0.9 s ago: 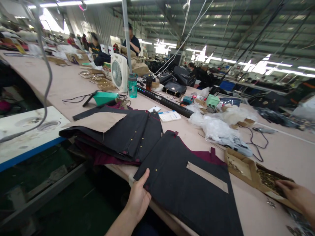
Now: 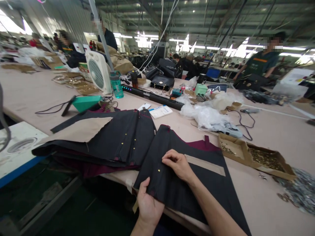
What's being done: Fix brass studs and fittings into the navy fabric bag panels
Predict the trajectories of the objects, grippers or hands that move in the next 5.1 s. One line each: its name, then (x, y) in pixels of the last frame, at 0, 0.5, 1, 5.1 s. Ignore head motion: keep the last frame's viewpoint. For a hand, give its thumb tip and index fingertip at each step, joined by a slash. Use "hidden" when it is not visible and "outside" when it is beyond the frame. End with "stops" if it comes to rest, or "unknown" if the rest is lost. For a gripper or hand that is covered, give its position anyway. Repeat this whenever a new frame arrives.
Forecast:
navy fabric panel with narrow beige strip: (192, 177) (190, 175) (186, 175) (194, 146)
small brass stud: (162, 160) (164, 157) (164, 158) (228, 181)
right hand: (163, 160)/(163, 160) (163, 159)/(163, 159) (162, 160)/(164, 161) (229, 138)/(228, 129)

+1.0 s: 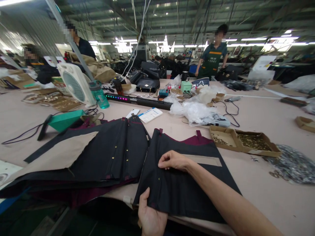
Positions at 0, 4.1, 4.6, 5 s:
navy fabric panel with narrow beige strip: (186, 176) (187, 145) (198, 164) (198, 164)
small brass stud: (159, 165) (224, 174) stops
right hand: (158, 168)/(160, 167) (218, 131)/(216, 123) (264, 133)/(260, 132) (252, 139)/(256, 142)

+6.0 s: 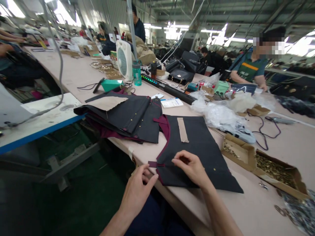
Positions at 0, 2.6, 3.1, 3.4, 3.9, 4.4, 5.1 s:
navy fabric panel with narrow beige strip: (193, 151) (193, 151) (193, 151) (191, 152) (187, 148) stops
small brass stud: (173, 161) hidden (162, 154) stops
right hand: (173, 160)/(175, 162) (303, 152)/(291, 151) (271, 155)/(278, 165) unknown

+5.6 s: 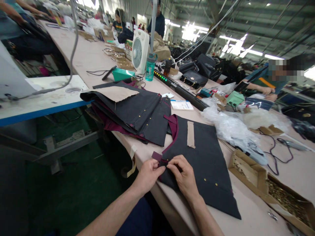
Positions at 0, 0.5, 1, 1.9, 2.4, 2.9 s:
left hand: (169, 168)/(170, 163) (169, 168)/(171, 163) (170, 170)/(171, 163) (172, 170)/(168, 158) (176, 173)/(193, 164) (180, 183)/(193, 175)
right hand: (169, 164)/(169, 167) (166, 162)/(170, 162) (165, 163)/(170, 164) (179, 165)/(177, 160) (200, 167)/(192, 160) (192, 173)/(191, 168)

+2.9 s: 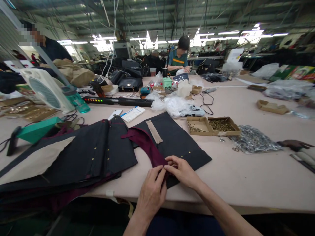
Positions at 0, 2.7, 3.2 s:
right hand: (165, 166)/(164, 162) (190, 120)/(189, 121) unknown

